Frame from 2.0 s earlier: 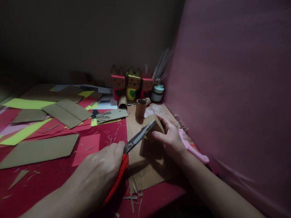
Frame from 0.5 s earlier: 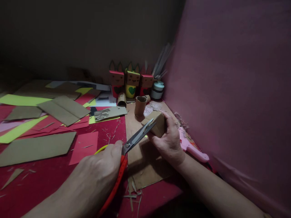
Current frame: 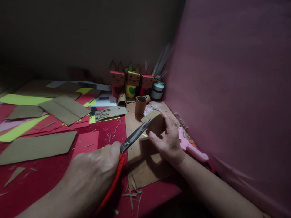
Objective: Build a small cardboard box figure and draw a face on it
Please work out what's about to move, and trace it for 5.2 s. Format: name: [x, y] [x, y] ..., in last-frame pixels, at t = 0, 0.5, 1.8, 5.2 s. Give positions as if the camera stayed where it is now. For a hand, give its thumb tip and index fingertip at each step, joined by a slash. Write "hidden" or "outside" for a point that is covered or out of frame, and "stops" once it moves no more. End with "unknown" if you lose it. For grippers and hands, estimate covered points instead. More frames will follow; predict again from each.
small cardboard box: [154, 123] [155, 123] [151, 127] [153, 130]
right hand: [149, 130]/[156, 110] [149, 129]/[157, 111] [144, 136]/[150, 115] [146, 137]/[152, 113]

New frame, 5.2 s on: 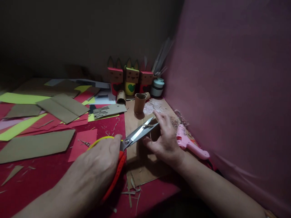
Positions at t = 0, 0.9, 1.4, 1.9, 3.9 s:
scissors with red and yellow handles: hidden [121, 142] [118, 136] [114, 131] [108, 128]
small cardboard box: [152, 127] [152, 129] [149, 132] [145, 133] [139, 136]
right hand: [145, 135]/[151, 110] [144, 138]/[146, 113] [146, 145]/[142, 117] [144, 138]/[143, 118] [134, 149]/[139, 117]

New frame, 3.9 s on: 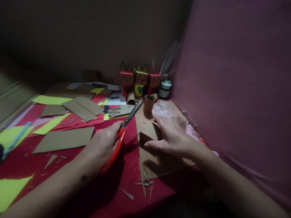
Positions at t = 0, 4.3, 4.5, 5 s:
scissors with red and yellow handles: [123, 126] [124, 130] [126, 129] [128, 131]
left hand: [129, 135]/[129, 130] [143, 138]/[145, 140] [144, 140]/[144, 133] [145, 145]/[144, 130]
right hand: [146, 145]/[149, 117] [145, 144]/[152, 117] [146, 144]/[149, 119] [159, 133]/[149, 121]

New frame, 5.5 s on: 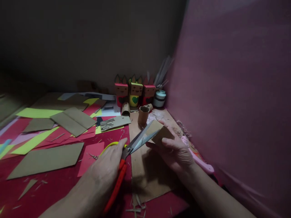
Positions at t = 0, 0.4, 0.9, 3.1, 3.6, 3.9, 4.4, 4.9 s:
small cardboard box: [159, 133] [155, 135] [152, 137] [152, 139] [152, 139] [157, 138] [157, 137] [154, 144]
right hand: [162, 142]/[161, 122] [156, 147]/[158, 123] [152, 149]/[154, 126] [158, 137]/[155, 128] [158, 139]/[156, 127] [156, 143]/[159, 123] [158, 142]/[158, 122] [150, 142]/[151, 135]

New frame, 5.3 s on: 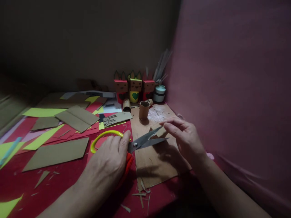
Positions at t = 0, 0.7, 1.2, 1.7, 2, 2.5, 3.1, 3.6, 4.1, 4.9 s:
scissors with red and yellow handles: [130, 147] [137, 155] [127, 143] [128, 141] [136, 152] [131, 146] [125, 139] [118, 135] [123, 142] [128, 140]
small cardboard box: [158, 134] [158, 134] [158, 134] [158, 134] [158, 134] [158, 134] [158, 134] [149, 132] [149, 132] [142, 146]
left hand: [121, 148]/[128, 133] [124, 152]/[135, 135] [116, 143]/[125, 125] [118, 144]/[127, 127] [125, 150]/[135, 135] [123, 148]/[131, 130] [120, 146]/[125, 128] [124, 139]/[130, 137] [124, 147]/[131, 134] [143, 163]/[138, 134]
right hand: [163, 123]/[160, 125] [160, 149]/[168, 151] [192, 148]/[196, 156] [202, 188]/[202, 191] [167, 141]/[167, 142] [174, 142]/[177, 145] [163, 135]/[166, 123] [154, 143]/[152, 121] [153, 147]/[154, 123] [145, 154]/[146, 129]

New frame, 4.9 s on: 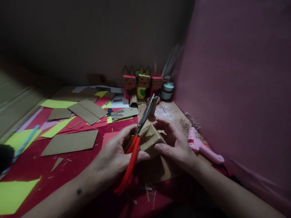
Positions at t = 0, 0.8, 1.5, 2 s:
scissors with red and yellow handles: [136, 134] [136, 133] [130, 127] hidden
small cardboard box: [151, 141] [151, 141] [153, 141] [157, 136]
left hand: [151, 157]/[147, 129] [148, 158]/[144, 126] [146, 151]/[136, 120] unknown
right hand: [154, 149]/[155, 125] [157, 149]/[156, 129] [156, 158]/[156, 125] [162, 153]/[160, 123]

